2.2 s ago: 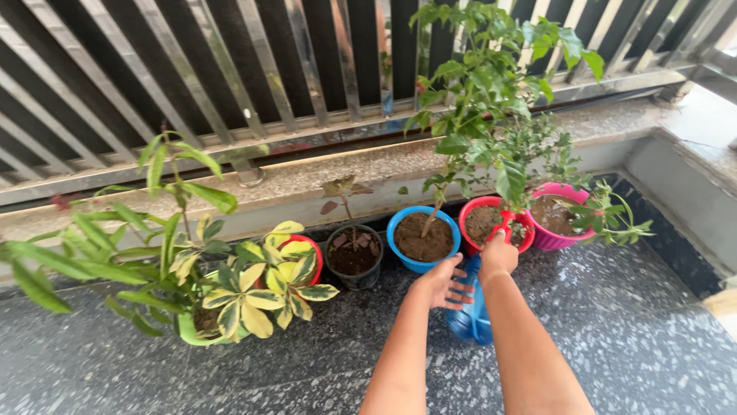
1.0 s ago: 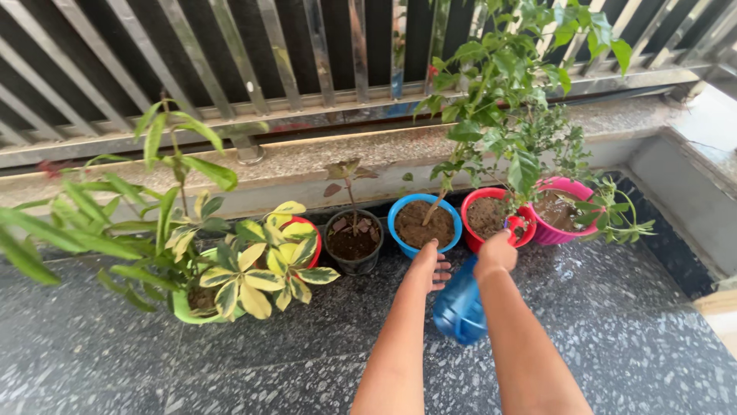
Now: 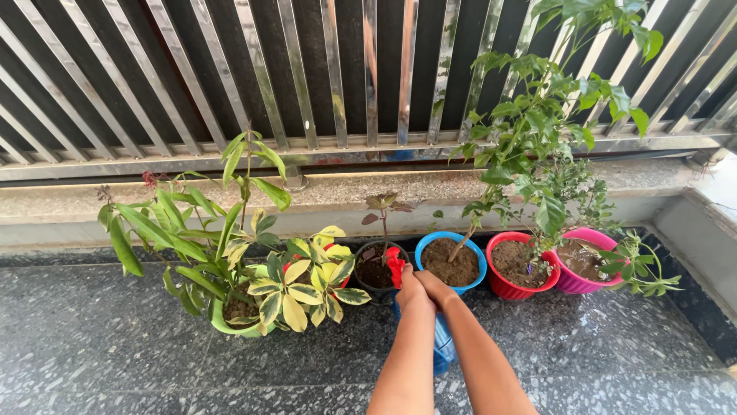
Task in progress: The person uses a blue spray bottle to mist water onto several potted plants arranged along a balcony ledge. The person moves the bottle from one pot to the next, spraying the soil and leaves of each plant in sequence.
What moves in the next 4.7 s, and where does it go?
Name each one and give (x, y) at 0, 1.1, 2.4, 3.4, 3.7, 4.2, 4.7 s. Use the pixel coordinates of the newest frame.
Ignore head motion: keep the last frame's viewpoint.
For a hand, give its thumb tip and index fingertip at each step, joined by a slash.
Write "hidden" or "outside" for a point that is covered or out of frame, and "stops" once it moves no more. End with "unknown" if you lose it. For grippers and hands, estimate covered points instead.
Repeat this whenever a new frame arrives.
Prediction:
left hand: (409, 262)/(417, 288) (408, 261)/(422, 283) (409, 263)/(416, 281) stops
right hand: (410, 268)/(415, 260) (412, 271)/(407, 280) stops

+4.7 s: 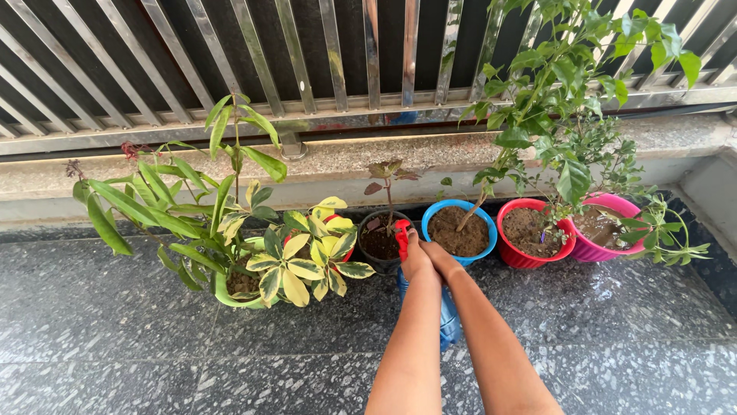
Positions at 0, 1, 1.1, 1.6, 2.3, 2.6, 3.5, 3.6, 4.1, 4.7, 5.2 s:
blue spray bottle with red nozzle: (444, 304) (448, 304) (449, 305) (446, 304) (450, 306) (462, 302) (485, 305) (480, 310) (452, 300) (430, 295) (433, 296)
left hand: (413, 231)/(418, 248) (439, 228)/(446, 234) (440, 228)/(448, 235) (436, 228)/(442, 237) (439, 229)/(445, 239) (452, 238)/(455, 248) (447, 241)/(452, 250) (444, 240)/(451, 251) (406, 233)/(424, 251) (382, 235)/(391, 243) (390, 230)/(397, 238)
right hand: (415, 239)/(408, 252) (443, 230)/(442, 245) (442, 230)/(442, 245) (439, 229)/(439, 245) (440, 230)/(440, 244) (494, 227)/(482, 246) (500, 230)/(489, 247) (488, 230)/(480, 244) (415, 243)/(412, 253) (393, 247)/(389, 258) (398, 246)/(402, 256)

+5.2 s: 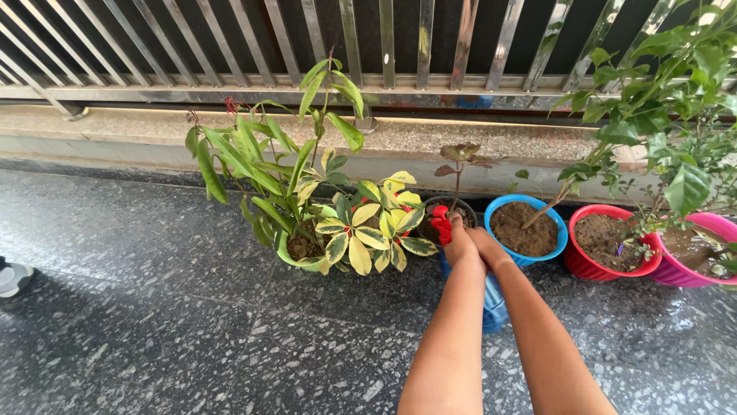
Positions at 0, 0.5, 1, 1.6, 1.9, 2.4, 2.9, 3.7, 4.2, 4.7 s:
blue spray bottle with red nozzle: (488, 289) (489, 292) (441, 279) (449, 288) (443, 284) (448, 286) (465, 291) (392, 306) (395, 307) (481, 291)
left hand: (455, 215)/(460, 225) (458, 216)/(467, 232) (438, 218)/(444, 242) (431, 225)/(441, 243) (433, 222)/(439, 242) (437, 223)/(441, 246) (439, 223)/(444, 238) (356, 252)/(361, 266) (349, 245)/(357, 252) (461, 216)/(470, 237)
right hand: (458, 233)/(459, 244) (456, 236)/(458, 240) (442, 239)/(440, 243) (435, 238)/(431, 248) (438, 238)/(433, 244) (439, 239)/(434, 249) (442, 235)/(442, 254) (360, 255)/(358, 256) (355, 257)/(352, 248) (460, 220)/(462, 242)

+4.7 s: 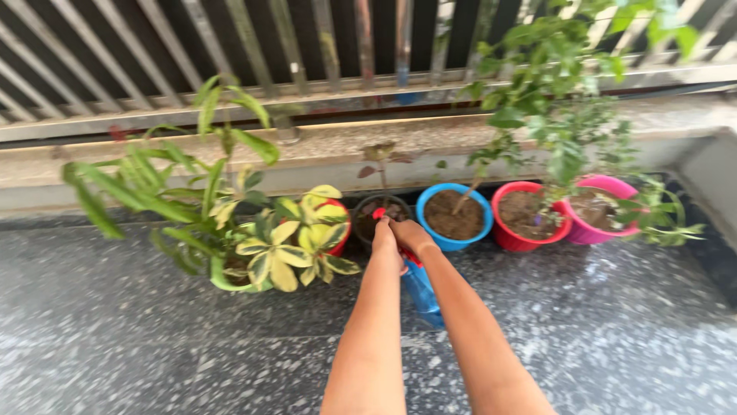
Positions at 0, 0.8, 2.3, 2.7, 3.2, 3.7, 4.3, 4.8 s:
blue spray bottle with red nozzle: (417, 282) (438, 289) (443, 284) (398, 279) (404, 282) (379, 282) (384, 279) (394, 292)
left hand: (386, 214)/(400, 232) (405, 212)/(414, 224) (423, 218)/(433, 224) (367, 233)/(384, 247) (358, 236)/(375, 245) (350, 221)/(343, 234) (353, 222)/(353, 233) (355, 231)/(362, 254)
right hand: (387, 218)/(394, 238) (404, 218)/(410, 229) (438, 208)/(441, 225) (377, 229)/(382, 240) (371, 228)/(375, 226) (351, 229)/(347, 235) (357, 236)/(357, 235) (357, 235)/(353, 246)

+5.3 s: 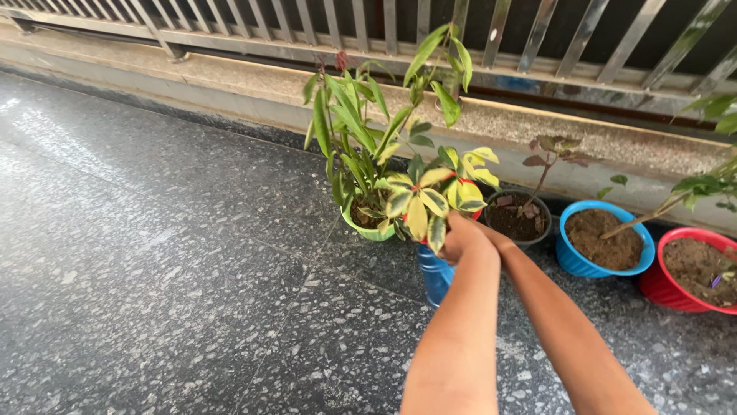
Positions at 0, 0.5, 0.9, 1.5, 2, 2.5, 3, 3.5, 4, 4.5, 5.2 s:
blue spray bottle with red nozzle: (438, 265) (434, 264) (476, 283) (504, 285) (529, 269) (543, 281) (561, 293) (560, 301) (552, 292) (544, 281) (554, 284)
left hand: (453, 211)/(449, 228) (434, 211)/(436, 222) (447, 214)/(453, 223) (486, 214)/(486, 217) (571, 214)/(544, 239) (562, 215)/(538, 230) (561, 214)/(539, 232) (557, 217)/(545, 222) (554, 210)/(542, 225) (546, 208)/(542, 217) (568, 212)/(559, 225)
right hand: (455, 220)/(447, 229) (435, 218)/(429, 230) (439, 216)/(434, 229) (481, 212)/(474, 229) (551, 216)/(537, 239) (550, 219)/(537, 236) (547, 221)/(537, 235) (542, 223)/(533, 237) (545, 216)/(526, 228) (537, 205)/(522, 223) (553, 214)/(536, 232)

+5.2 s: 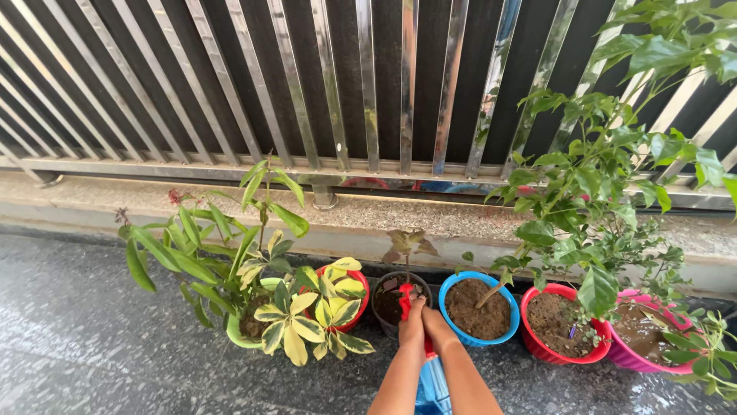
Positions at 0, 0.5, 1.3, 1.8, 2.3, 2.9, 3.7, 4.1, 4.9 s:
left hand: (421, 298)/(424, 308) (424, 300)/(429, 309) (413, 301)/(425, 309) (403, 300)/(421, 315) (408, 302)/(420, 312) (412, 296)/(424, 308) (416, 302)/(424, 318) (413, 305)/(419, 311) (409, 304)/(417, 316)
right hand: (417, 299)/(409, 318) (419, 302)/(410, 318) (408, 320)/(408, 329) (405, 318)/(409, 328) (404, 323)/(407, 325) (415, 306)/(416, 314) (413, 308)/(414, 323) (413, 314)/(412, 323) (413, 317)/(412, 327)

